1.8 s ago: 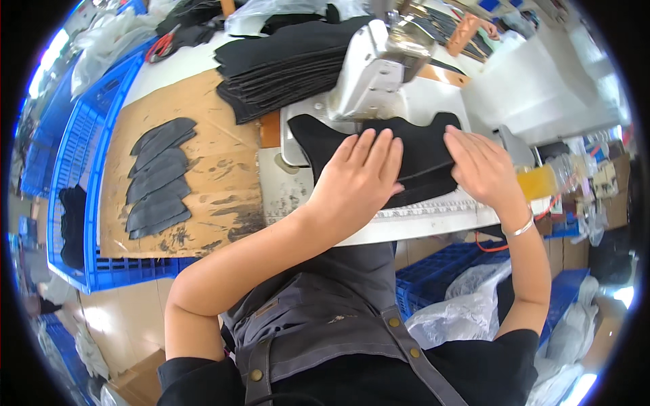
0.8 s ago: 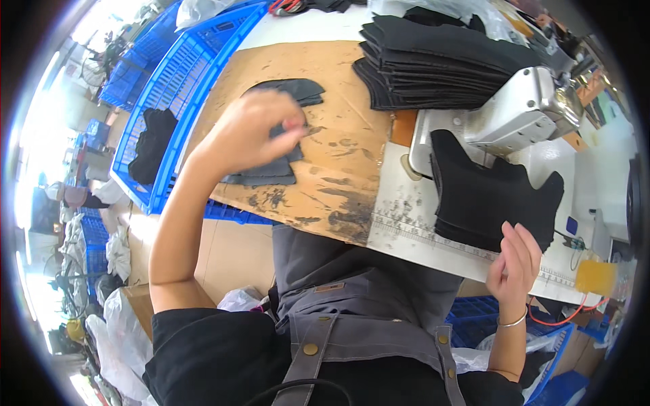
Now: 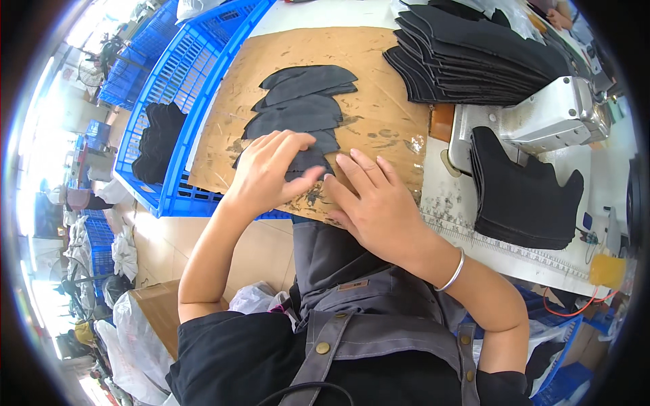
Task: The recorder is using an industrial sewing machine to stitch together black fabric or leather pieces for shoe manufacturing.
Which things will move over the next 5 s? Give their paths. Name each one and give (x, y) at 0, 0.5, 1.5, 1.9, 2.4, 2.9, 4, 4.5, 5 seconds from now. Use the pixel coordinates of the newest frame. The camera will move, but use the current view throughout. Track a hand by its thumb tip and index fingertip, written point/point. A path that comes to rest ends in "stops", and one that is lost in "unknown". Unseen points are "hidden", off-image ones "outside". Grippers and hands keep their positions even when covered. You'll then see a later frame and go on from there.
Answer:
small curved gray-black reinforcement piece: (305, 160) (298, 161) (322, 186) (319, 193) (341, 191) (345, 182) (416, 174) (498, 149) (573, 212)
small curved gray-black reinforcement piece: hidden hidden hidden hidden hidden hidden hidden (385, 173) (361, 170)
bunch of overlapping gray curved pieces: (302, 112) (298, 123) (322, 134) (317, 129) (330, 133) (324, 130) (332, 137) (333, 130) (336, 135)
left hand: (312, 168)/(310, 150) (248, 165)/(231, 157) (292, 145)/(278, 140) (291, 124)/(288, 124) (316, 125)/(306, 123) (289, 135)/(281, 134) (358, 187)/(342, 180) (324, 189)/(332, 175) (339, 172)/(329, 167)
right hand: (333, 215)/(332, 178) (346, 202)/(350, 184) (357, 161)/(356, 150) (319, 139)/(326, 112) (326, 116)/(333, 110) (358, 81)/(359, 86) (397, 208)/(399, 198) (565, 170)/(550, 153) (616, 233)/(611, 209)

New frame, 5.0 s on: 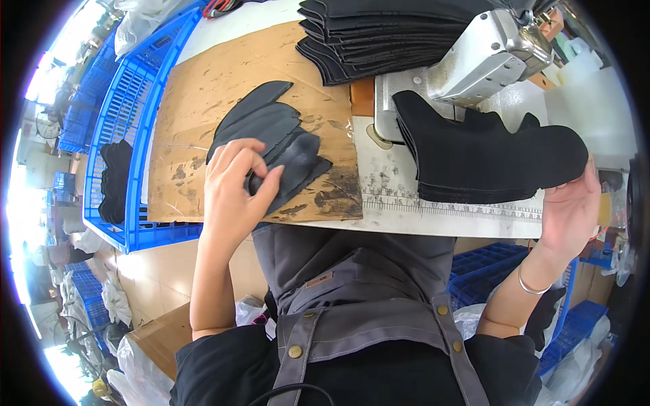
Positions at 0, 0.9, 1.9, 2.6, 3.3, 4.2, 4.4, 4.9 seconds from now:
small curved gray-black reinforcement piece: (533, 157) (497, 170) (492, 173) (487, 172) stops
left hand: (270, 171)/(258, 169) (481, 172)/(453, 170) (468, 176)/(441, 165) (454, 171)/(432, 160) (449, 171)/(428, 164) (448, 173)/(428, 166) (448, 174)/(427, 165) (444, 177)/(439, 155)
right hand: (590, 168)/(578, 143) (528, 173)/(536, 179) (515, 181)/(525, 186) stops

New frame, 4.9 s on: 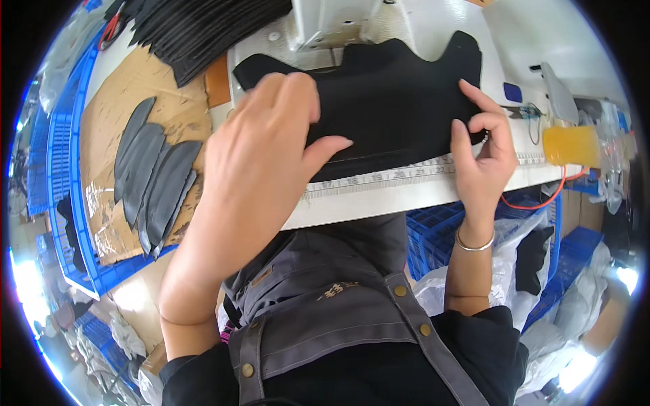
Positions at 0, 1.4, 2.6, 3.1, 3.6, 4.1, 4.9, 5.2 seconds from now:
small curved gray-black reinforcement piece: (396, 124) (428, 119) (434, 120) (440, 119) (434, 116) stops
left hand: (329, 147)/(310, 123) (404, 215)/(427, 129) unknown
right hand: (454, 122)/(470, 129) (453, 120)/(465, 123) (458, 129)/(466, 119) (470, 111)/(472, 96) (455, 120)/(460, 111) (454, 116)/(455, 103) (465, 121)/(478, 86) (469, 122)/(484, 66)

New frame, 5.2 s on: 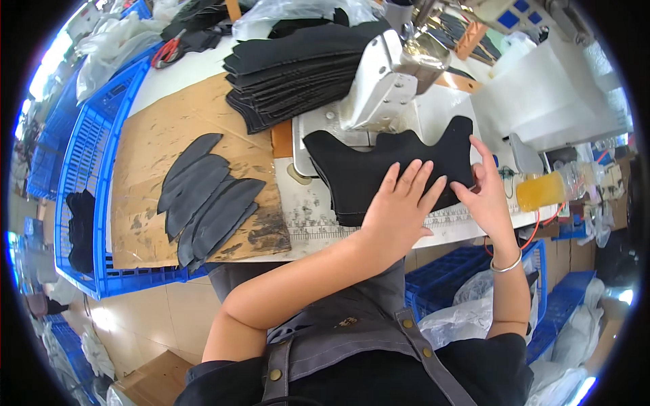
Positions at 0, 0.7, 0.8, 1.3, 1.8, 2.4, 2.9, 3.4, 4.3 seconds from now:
black notched shoe upper panel: (386, 167) (238, 8) (299, 22) (301, 45) stops
small curved gray-black reinforcement piece: (223, 215) (223, 215) (223, 215) (223, 215) (224, 225) (150, 250) (284, 251) (415, 179) (409, 181)
left hand: (427, 231)/(442, 179) (200, 41)/(225, 1) (284, 29)/outside (251, 190)/(255, 168) (254, 192)/(253, 183) (105, 266)/(106, 257) (207, 274)/(219, 251) (403, 186)/(401, 122) (402, 198)/(382, 174)
right hand: (457, 186)/(468, 144) (434, 202)/(434, 185) (434, 201)/(433, 185) (352, 256)/(341, 247) (278, 241)/(264, 218) (263, 225)/(265, 218) (334, 282)/(296, 223) (427, 196)/(420, 178) (420, 199)/(425, 181)

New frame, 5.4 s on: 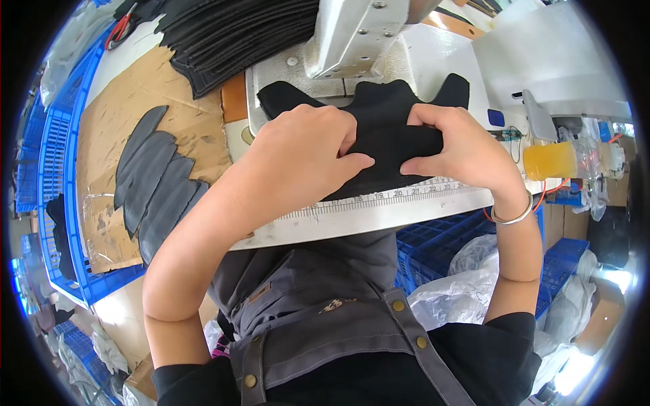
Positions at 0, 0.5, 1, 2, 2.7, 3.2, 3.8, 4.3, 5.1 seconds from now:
black notched shoe upper panel: (376, 124) (376, 124) (376, 124) (376, 124) (376, 124) (376, 124) (376, 124) (383, 124) outside
small curved gray-black reinforcement piece: (384, 147) (388, 146) (384, 146) (409, 149) (413, 152) (413, 152) (413, 152) hidden hidden
left hand: (359, 161)/(329, 151) (362, 158)/(329, 153) (352, 166)/(342, 135) (392, 208)/(402, 143) (412, 218)/(428, 159) (413, 214)/(434, 160) (376, 211)/(375, 136) (389, 181)/(390, 123) outside
right hand: (411, 170)/(420, 137) (412, 167)/(424, 131) (407, 172)/(421, 140) (431, 145)/(451, 148) (438, 148)/(452, 151) (444, 150)/(457, 152) (439, 163)/(434, 124) (458, 146)/(440, 123) (423, 177)/(414, 159)

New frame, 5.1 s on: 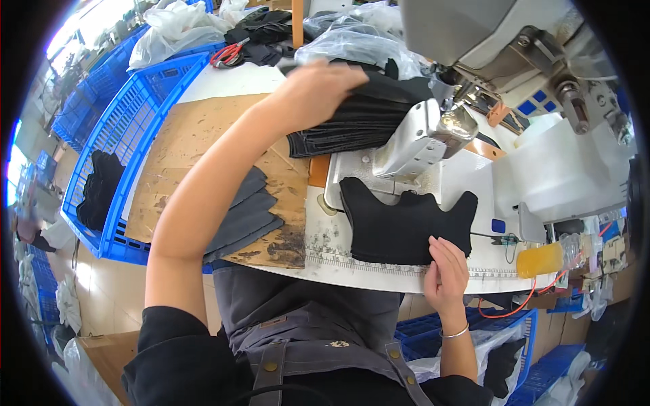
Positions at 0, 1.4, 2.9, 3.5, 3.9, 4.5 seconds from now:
small curved gray-black reinforcement piece: (249, 205) (251, 192) (139, 185) (142, 189) (115, 214) (189, 213)
bunch of overlapping gray curved pieces: (244, 215) (244, 215) (174, 201) (178, 199) (188, 202) (158, 229)
left hand: (342, 93)/(360, 80) (268, 185)/(265, 172) (104, 178)/(108, 178) (102, 174)/(105, 176) (90, 194)/(94, 194) (176, 187)/(192, 176)
right hand: (435, 262)/(432, 247) (293, 192)/(283, 174) (274, 197)/(263, 171) (225, 233)/(221, 206) (238, 216)/(230, 197) (271, 257)/(252, 214)

